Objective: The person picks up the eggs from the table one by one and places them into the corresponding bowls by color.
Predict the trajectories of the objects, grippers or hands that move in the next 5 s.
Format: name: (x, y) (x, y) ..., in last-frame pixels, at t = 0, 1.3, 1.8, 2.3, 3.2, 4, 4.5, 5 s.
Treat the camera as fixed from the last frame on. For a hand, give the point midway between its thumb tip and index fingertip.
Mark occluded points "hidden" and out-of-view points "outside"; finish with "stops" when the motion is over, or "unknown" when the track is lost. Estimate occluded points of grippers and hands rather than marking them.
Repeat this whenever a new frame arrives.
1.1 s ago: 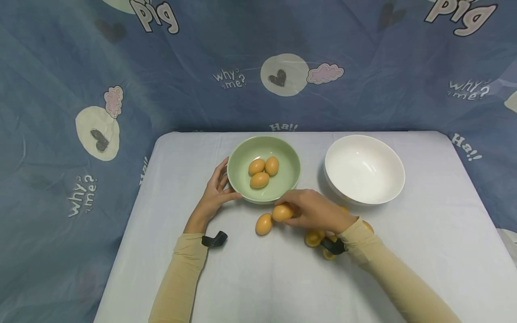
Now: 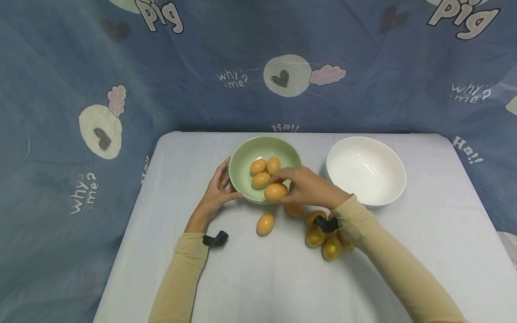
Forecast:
brown egg: (275, 191) (261, 161) (257, 155) (258, 152) (260, 157) stops
right hand: (265, 193) (250, 163) (248, 157) (249, 154) (253, 157) (260, 168) (273, 188) (286, 202)

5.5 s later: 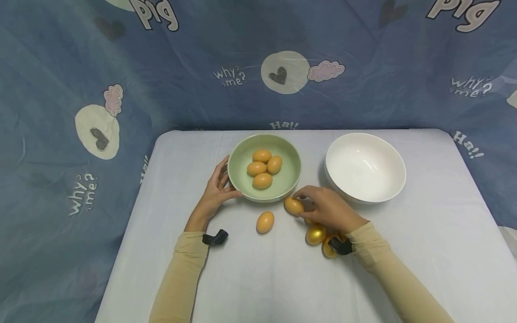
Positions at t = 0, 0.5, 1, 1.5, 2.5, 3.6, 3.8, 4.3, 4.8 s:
brown egg: (293, 206) (293, 206) (293, 206) (293, 205) (286, 187) (262, 158) (256, 157) (248, 156) (246, 159)
right hand: (287, 206) (283, 205) (284, 208) (284, 206) (277, 189) (253, 159) (246, 158) (240, 158) (237, 159)

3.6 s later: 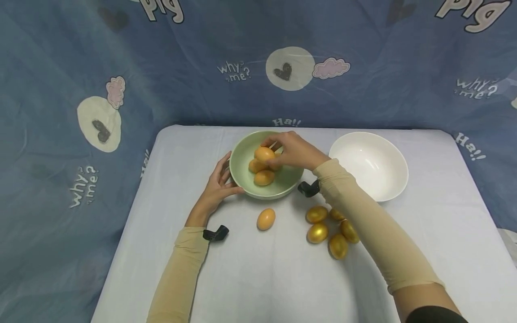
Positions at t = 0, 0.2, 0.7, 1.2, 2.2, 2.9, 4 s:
brown egg: (265, 155) (259, 154) (251, 153) (248, 156) (251, 162) stops
right hand: (256, 156) (249, 155) (242, 155) (239, 156) (246, 159) (250, 183) (258, 222)

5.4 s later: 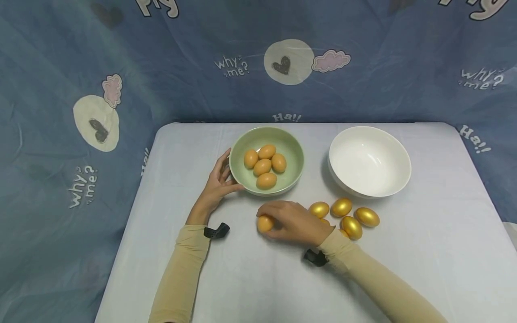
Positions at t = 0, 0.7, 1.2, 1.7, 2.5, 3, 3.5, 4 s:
brown egg: (265, 223) (266, 210) (267, 195) (262, 173) (259, 147) (257, 146) (256, 149) (259, 152)
right hand: (254, 223) (254, 212) (255, 198) (249, 175) (246, 147) (244, 146) (243, 150) (248, 154)

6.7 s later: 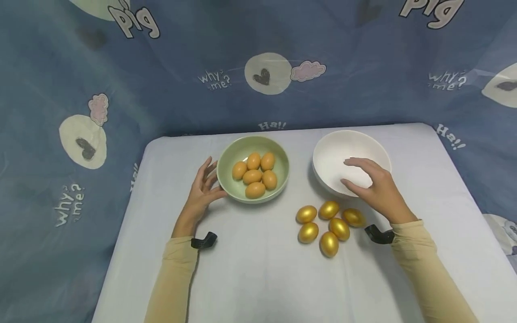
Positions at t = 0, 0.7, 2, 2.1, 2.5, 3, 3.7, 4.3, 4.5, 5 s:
shiny gold egg: (308, 233) (308, 233) (308, 233) (310, 237) (313, 241) (317, 244) (319, 239) (320, 209) (323, 201) (336, 181)
left hand: (213, 176) (210, 186) (300, 227) (301, 227) (310, 237) (315, 245) (313, 239) (311, 210) (314, 201) (323, 181)
right hand: (336, 173) (383, 163) (375, 168) stops

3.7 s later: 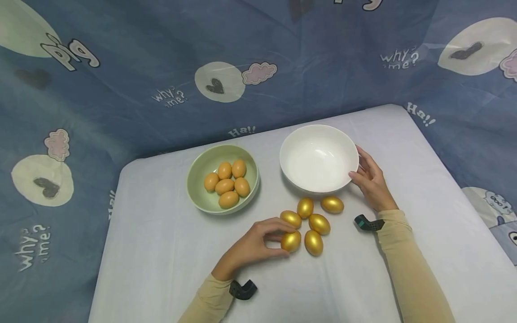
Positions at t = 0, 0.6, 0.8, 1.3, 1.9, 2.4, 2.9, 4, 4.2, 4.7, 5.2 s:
shiny gold egg: (291, 241) (284, 212) (285, 203) (291, 182) (312, 158) (326, 147) (336, 150) (339, 158) (336, 163) (331, 174) (331, 174)
left hand: (283, 242) (276, 214) (277, 204) (282, 183) (302, 158) (316, 145) (326, 150) (326, 156) (325, 157) (319, 147) (288, 171)

